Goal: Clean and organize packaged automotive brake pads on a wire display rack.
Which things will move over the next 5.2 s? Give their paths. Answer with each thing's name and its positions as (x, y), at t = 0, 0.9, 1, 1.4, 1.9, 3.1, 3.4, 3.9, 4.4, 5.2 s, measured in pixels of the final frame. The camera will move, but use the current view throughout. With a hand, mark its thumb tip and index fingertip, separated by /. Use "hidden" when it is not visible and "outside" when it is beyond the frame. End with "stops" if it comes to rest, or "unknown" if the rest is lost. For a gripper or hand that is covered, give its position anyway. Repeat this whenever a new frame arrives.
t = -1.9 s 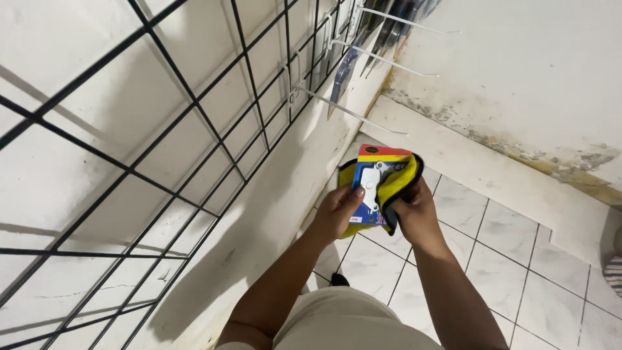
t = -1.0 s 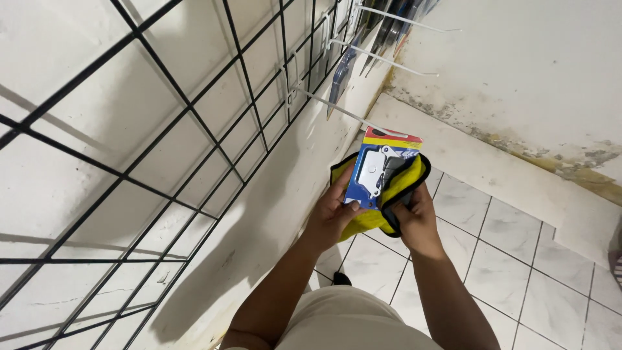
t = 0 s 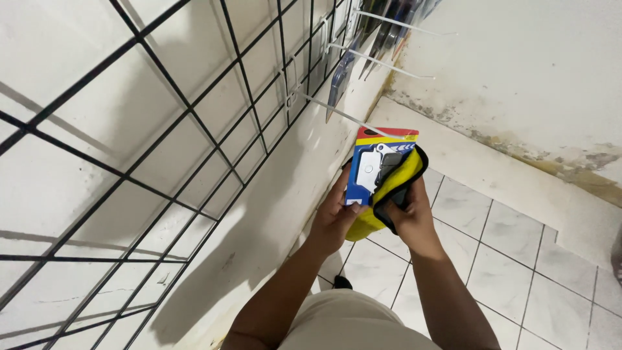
blue brake pad package: (380, 167) (379, 167) (378, 167) (376, 167) (376, 167) (380, 170) (376, 171) (372, 172) (362, 173) (368, 172)
yellow and gray cleaning cloth: (395, 191) (390, 191) (390, 193) (389, 193) (388, 196) (391, 202) (389, 206) (383, 214) (372, 227) (385, 207)
left hand: (356, 203)/(347, 163) (355, 208)/(344, 167) (354, 206)/(344, 165) (355, 206)/(343, 166) (355, 207)/(345, 167) (359, 211)/(349, 168) (357, 212)/(346, 169) (362, 214)/(344, 168) (368, 215)/(346, 170) (358, 202)/(338, 166)
right hand: (378, 202)/(391, 168) (373, 203)/(394, 165) (376, 204)/(391, 165) (379, 205)/(391, 165) (378, 205)/(391, 168) (389, 199)/(392, 185) (389, 200)/(390, 187) (389, 197)/(388, 181) (382, 196)/(380, 179) (374, 203)/(388, 189)

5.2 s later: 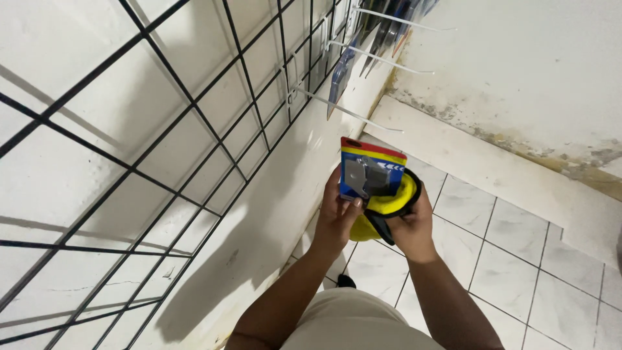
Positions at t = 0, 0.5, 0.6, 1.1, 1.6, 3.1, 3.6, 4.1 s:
blue brake pad package: (370, 171) (381, 184) (384, 179) (378, 165) (374, 166) stops
left hand: (360, 201)/(340, 165) (349, 198)/(345, 171) (353, 200)/(346, 170) (352, 198)/(340, 173) (353, 197)/(330, 165) (347, 193)/(336, 169) stops
right hand: (376, 202)/(390, 187) (382, 201)/(398, 185) (381, 199)/(398, 183) (378, 199)/(382, 190) (388, 185)/(391, 179) (376, 189)/(385, 184) stops

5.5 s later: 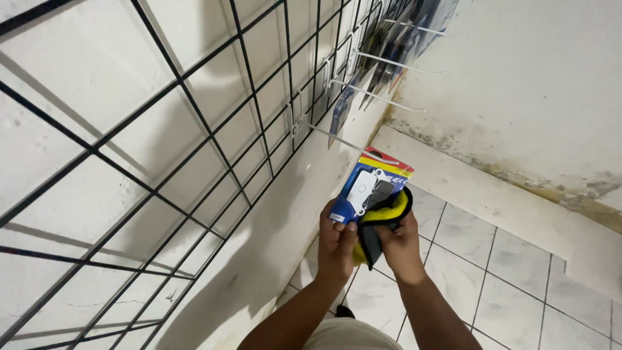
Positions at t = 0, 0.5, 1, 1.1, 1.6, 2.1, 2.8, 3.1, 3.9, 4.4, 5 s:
blue brake pad package: (372, 189) (376, 190) (373, 191) (376, 191) (372, 192) (372, 199) (377, 192) (382, 179) (382, 176) (381, 180) (375, 180)
yellow and gray cleaning cloth: (379, 223) (382, 223) (382, 223) (383, 222) (383, 222) (384, 229) (381, 231) (386, 216) (381, 196) (383, 192) (391, 190)
left hand: (353, 228)/(343, 201) (353, 226)/(342, 198) (352, 221)/(340, 195) (354, 222)/(342, 194) (358, 228)/(340, 198) (349, 224)/(339, 204) (355, 221)/(341, 185) (359, 210)/(351, 165) (362, 218)/(364, 192) (358, 220)/(363, 194) (357, 222)/(361, 197)
right hand: (379, 230)/(381, 206) (375, 224)/(385, 206) (375, 225)/(384, 205) (374, 225)/(384, 206) (370, 221)/(381, 209) (388, 214)/(387, 213) (397, 207)/(398, 202) (390, 199)/(400, 194) (382, 185)/(397, 178) (392, 182)/(400, 178) (386, 185)/(400, 178)

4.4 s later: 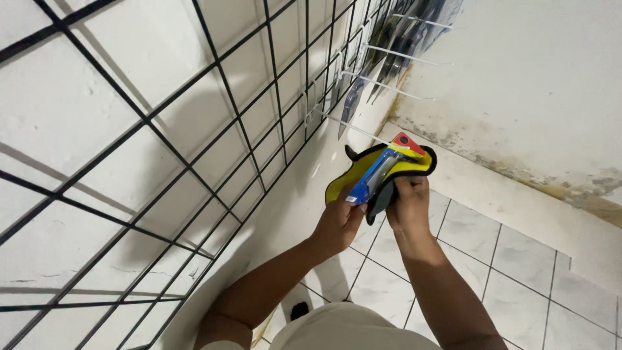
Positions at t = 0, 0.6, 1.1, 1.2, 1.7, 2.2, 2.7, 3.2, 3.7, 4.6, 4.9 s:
yellow and gray cleaning cloth: (386, 181) (393, 178) (397, 177) (389, 187) (386, 186) (398, 188) (383, 205) (391, 197) (390, 196) (393, 191) (389, 198)
left hand: (362, 208)/(367, 182) (361, 209)/(364, 186) (361, 209)/(365, 186) (359, 208)/(363, 186) (357, 202)/(364, 180) (353, 191)/(350, 168) (350, 186)/(338, 156) stops
right hand: (394, 170)/(402, 166) (389, 173)/(402, 166) (388, 176)/(404, 167) (376, 183)/(396, 167) (370, 185)/(389, 170) (409, 170)/(414, 171) (394, 183)/(400, 184) (394, 182)/(401, 181) (392, 180)/(401, 180) (396, 175)/(407, 173) (396, 179)/(406, 178)

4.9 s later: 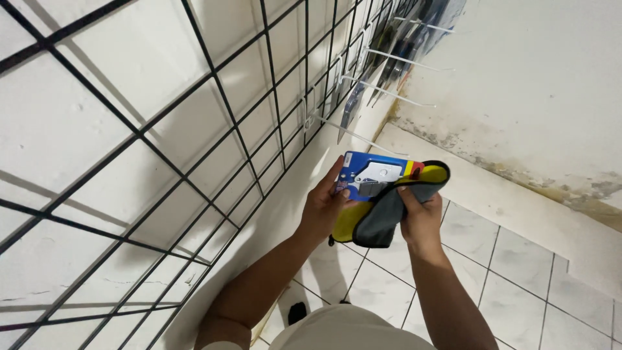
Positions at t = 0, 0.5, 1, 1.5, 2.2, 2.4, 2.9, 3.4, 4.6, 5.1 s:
left hand: (347, 191)/(338, 157) (346, 191)/(337, 157) (345, 188)/(335, 154) (350, 190)/(340, 155) (347, 192)/(340, 157) (347, 194)/(341, 159) (345, 196)/(340, 163) (344, 203)/(353, 181) (355, 201)/(360, 202) (351, 190)/(349, 190)
right hand: (395, 185)/(406, 184) (394, 184)/(405, 183) (392, 180)/(402, 182) (398, 180)/(407, 180) (394, 190)/(406, 184) (397, 189)/(407, 181) (389, 190)/(401, 181) (394, 198)/(398, 182) (408, 184)/(409, 183) (400, 193)/(399, 196)

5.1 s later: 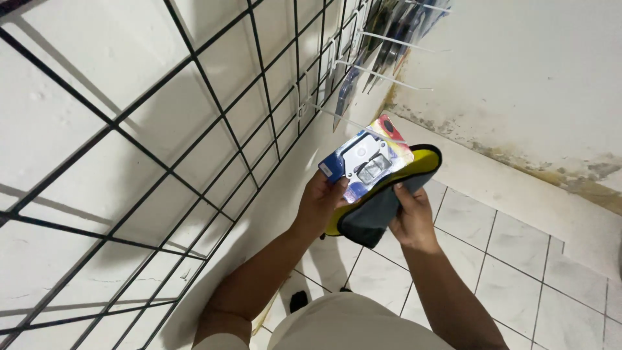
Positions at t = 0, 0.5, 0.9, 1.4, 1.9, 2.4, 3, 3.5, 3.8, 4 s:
blue brake pad package: (367, 159) (362, 159) (370, 172) (373, 172) (373, 171) (370, 173) (372, 170) (372, 167) (358, 171) (361, 171)
yellow and gray cleaning cloth: (382, 201) (395, 188) (389, 187) (391, 183) (393, 184) (386, 190) (386, 189) (399, 186) (372, 207) (363, 214)
left hand: (348, 178)/(345, 178) (353, 192)/(345, 184) (364, 207)/(359, 190) (362, 210)/(368, 192) (365, 211)/(370, 194) (363, 211)/(369, 191) (363, 207)/(367, 190) (351, 197)/(355, 176) (324, 170)/(332, 161) (345, 191)/(337, 155)
right hand: (397, 180)/(396, 183) (391, 188)/(393, 180) (372, 187)/(409, 154) (376, 186)/(407, 155) (379, 186)/(406, 155) (377, 191)/(404, 152) (378, 191)/(402, 157) (393, 163)/(421, 150) (373, 194)/(380, 193) (372, 189)/(381, 190)

